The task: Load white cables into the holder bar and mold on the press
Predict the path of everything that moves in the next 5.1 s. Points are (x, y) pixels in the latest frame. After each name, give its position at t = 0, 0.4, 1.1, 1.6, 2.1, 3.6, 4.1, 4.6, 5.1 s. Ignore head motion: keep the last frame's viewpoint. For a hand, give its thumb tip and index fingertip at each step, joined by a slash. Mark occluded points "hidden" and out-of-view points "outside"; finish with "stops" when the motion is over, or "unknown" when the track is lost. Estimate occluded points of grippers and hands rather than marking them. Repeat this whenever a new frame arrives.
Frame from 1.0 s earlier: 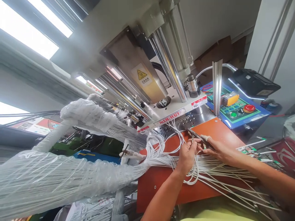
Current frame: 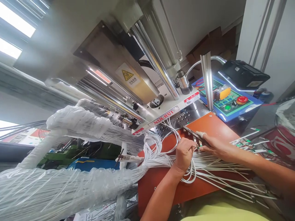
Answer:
left hand: (194, 145)/(198, 146) (193, 145)/(198, 146) (193, 144)/(198, 145) (193, 139)/(191, 137) (184, 132)/(187, 133) (189, 140)/(191, 139) (190, 137)/(192, 137) (191, 137)/(191, 134) (192, 139)/(195, 139)

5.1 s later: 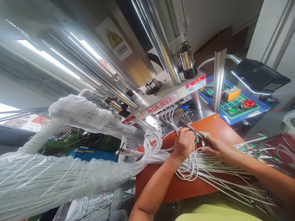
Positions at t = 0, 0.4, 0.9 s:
left hand: (195, 138)/(198, 139) (184, 134)/(183, 129) (182, 134)/(181, 128)

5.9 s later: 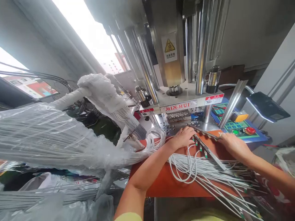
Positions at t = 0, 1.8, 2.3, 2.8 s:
metal holder bar: (205, 133) (193, 127) stops
bunch of white cables: (190, 167) (183, 134) stops
left hand: (194, 142)/(197, 134) (171, 116)/(169, 114) (171, 115)/(170, 113) (168, 120)/(173, 115)

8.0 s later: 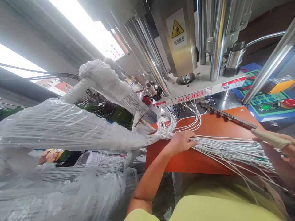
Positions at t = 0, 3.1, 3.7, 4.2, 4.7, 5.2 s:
metal holder bar: (229, 117) hidden (219, 120) stops
bunch of white cables: (203, 146) (203, 157) (206, 154) (207, 155) (207, 155) (196, 154)
left hand: (197, 143)/(196, 141) (223, 132)/(219, 136) (229, 133)/(217, 133) (227, 134)/(217, 134) (227, 131)/(219, 133) (206, 122)/(206, 126)

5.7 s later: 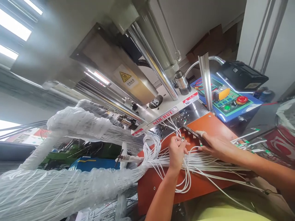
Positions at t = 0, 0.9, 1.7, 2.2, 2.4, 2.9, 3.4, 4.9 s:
left hand: (185, 140)/(183, 141) (192, 142)/(193, 142) (192, 142)/(195, 140) (185, 137)/(183, 137) (189, 140)/(187, 139) (189, 139)/(192, 138) (188, 139)/(192, 137) (184, 136)/(185, 135)
right hand: (201, 146)/(197, 134) (201, 145)/(197, 135) (200, 144)/(202, 142) (200, 144)/(199, 137) (200, 145)/(199, 138) (201, 145)/(196, 133) stops

